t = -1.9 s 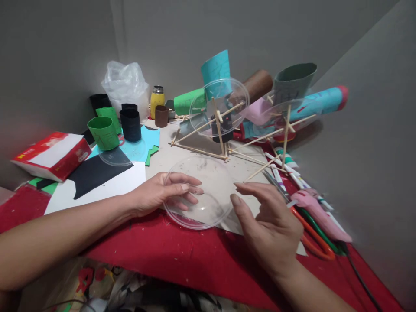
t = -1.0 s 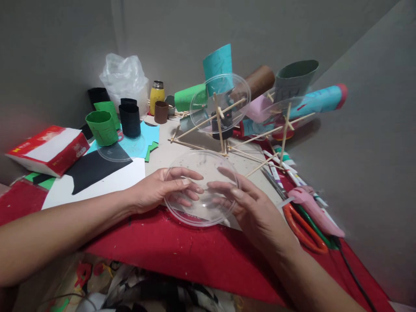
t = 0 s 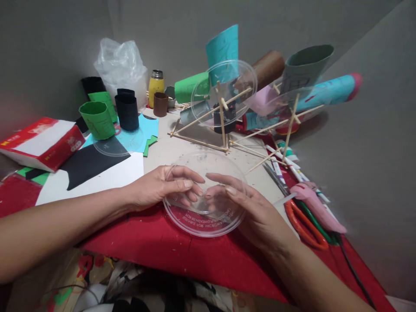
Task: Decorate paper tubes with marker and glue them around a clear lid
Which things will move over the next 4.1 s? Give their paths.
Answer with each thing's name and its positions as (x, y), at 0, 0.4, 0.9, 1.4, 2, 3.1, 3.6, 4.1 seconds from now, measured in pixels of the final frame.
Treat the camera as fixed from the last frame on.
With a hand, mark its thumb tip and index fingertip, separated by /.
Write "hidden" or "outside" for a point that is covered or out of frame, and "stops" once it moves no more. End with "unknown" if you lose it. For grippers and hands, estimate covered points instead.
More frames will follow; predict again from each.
clear round plastic lid: (205, 194) (205, 195) (214, 210) (220, 171) (206, 179) (195, 170) stops
left hand: (201, 185)/(204, 184) (202, 185)/(203, 184) (190, 207)/(207, 207) (186, 180)/(193, 151) (203, 191)/(203, 184) (195, 176)/(186, 175) (194, 174)/(189, 172) (195, 177)/(191, 174)
right hand: (225, 188)/(210, 177) (224, 188)/(209, 177) (245, 172)/(214, 177) (248, 174)/(234, 174) (227, 187)/(213, 186) unknown

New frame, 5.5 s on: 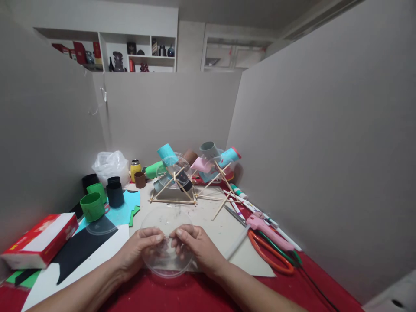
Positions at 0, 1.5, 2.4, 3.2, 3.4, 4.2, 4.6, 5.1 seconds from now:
clear round plastic lid: (168, 243) (172, 234) (163, 236) (165, 237) (167, 240) (167, 233) stops
pink hot glue gun: (266, 231) (266, 231) (261, 226) (280, 227) (311, 206) (244, 233) (219, 243) (219, 249)
left hand: (165, 237)/(164, 241) (171, 241)/(172, 233) (162, 231)/(158, 220) (161, 237)/(158, 218) (161, 236)/(159, 219) (163, 233)/(161, 226) stops
right hand: (175, 229)/(170, 240) (183, 219)/(179, 223) (239, 222)/(238, 211) (276, 234)/(275, 220) (290, 224)/(287, 213) unknown

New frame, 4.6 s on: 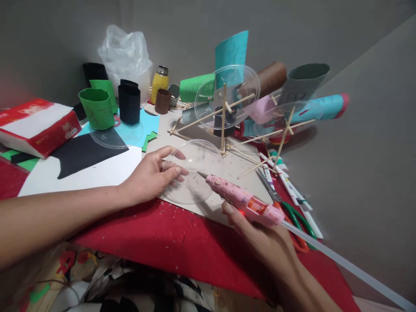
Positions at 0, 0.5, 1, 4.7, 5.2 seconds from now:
clear round plastic lid: (192, 172) (193, 173) (192, 177) (172, 148) (187, 170)
pink hot glue gun: (244, 199) (238, 204) (219, 213) (326, 203) (368, 210)
left hand: (185, 171)/(183, 161) (185, 174)/(186, 164) (183, 178)/(185, 165) (158, 135)/(156, 129) (173, 159)/(171, 143)
right hand: (219, 200)/(208, 182) (216, 206)/(205, 185) (212, 216)/(213, 220) (253, 186)/(239, 194) (271, 182)/(246, 192)

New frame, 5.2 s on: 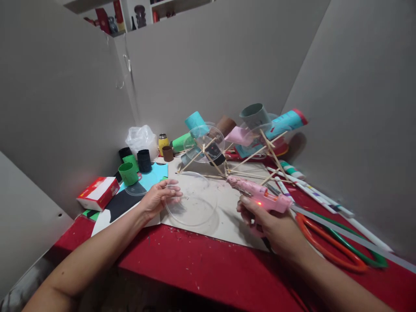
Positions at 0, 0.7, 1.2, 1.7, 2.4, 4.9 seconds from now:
clear round plastic lid: (191, 199) (193, 201) (208, 213) (210, 213) (214, 219) (214, 214)
green paper tube with marker drawing: (128, 174) (128, 174) (128, 174) (128, 174) (128, 174) (199, 182)
left hand: (178, 193)/(176, 183) (180, 188)/(180, 185) (202, 227)/(206, 200) (198, 222)/(197, 195) (205, 238)/(201, 206) (195, 172)/(190, 180)
right hand: (238, 195)/(240, 208) (240, 191)/(243, 203) (243, 189)/(248, 199) (235, 195)/(241, 202) (237, 188)/(239, 195) unknown

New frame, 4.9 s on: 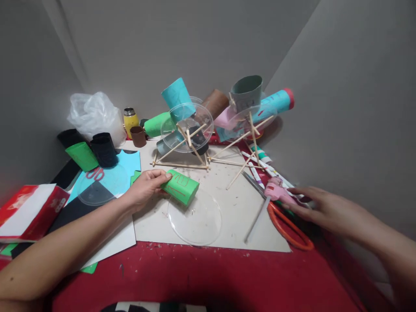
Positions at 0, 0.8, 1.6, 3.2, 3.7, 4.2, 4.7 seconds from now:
green paper tube with marker drawing: (181, 187) (192, 188) (192, 186) (187, 187) stops
black paper tube with marker drawing: (105, 153) (105, 153) (105, 153) hidden (109, 147) (175, 217) (173, 210)
left hand: (175, 176)/(169, 184) (190, 174)/(187, 183) (190, 170)/(187, 179) (123, 155)/(123, 145) (105, 148)/(102, 150) (165, 210)/(155, 219) (167, 205)/(160, 213)

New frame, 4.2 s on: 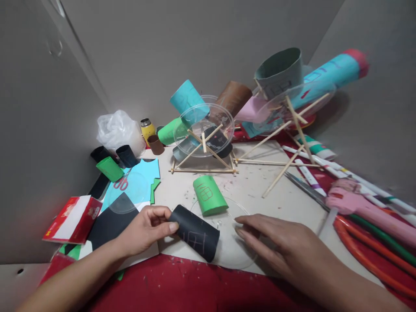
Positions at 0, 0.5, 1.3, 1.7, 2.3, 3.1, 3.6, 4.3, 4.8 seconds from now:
black paper tube with marker drawing: (194, 232) (193, 223) (192, 218) (193, 216) (194, 216) (191, 218) stops
left hand: (181, 226)/(173, 234) (184, 220)/(178, 227) (184, 216)/(184, 220) (184, 214)/(184, 217) (186, 212)/(186, 214) (181, 214)/(181, 208) (178, 212)/(180, 203) (176, 205)/(169, 211) (180, 205)/(173, 213)
right hand: (243, 227)/(235, 227) (244, 226)/(235, 224) (213, 200)/(212, 176) (216, 198)/(209, 175) (218, 195)/(206, 176) (214, 199)/(209, 177) (248, 222)/(236, 195) (245, 236)/(231, 214) (234, 258)/(210, 239)

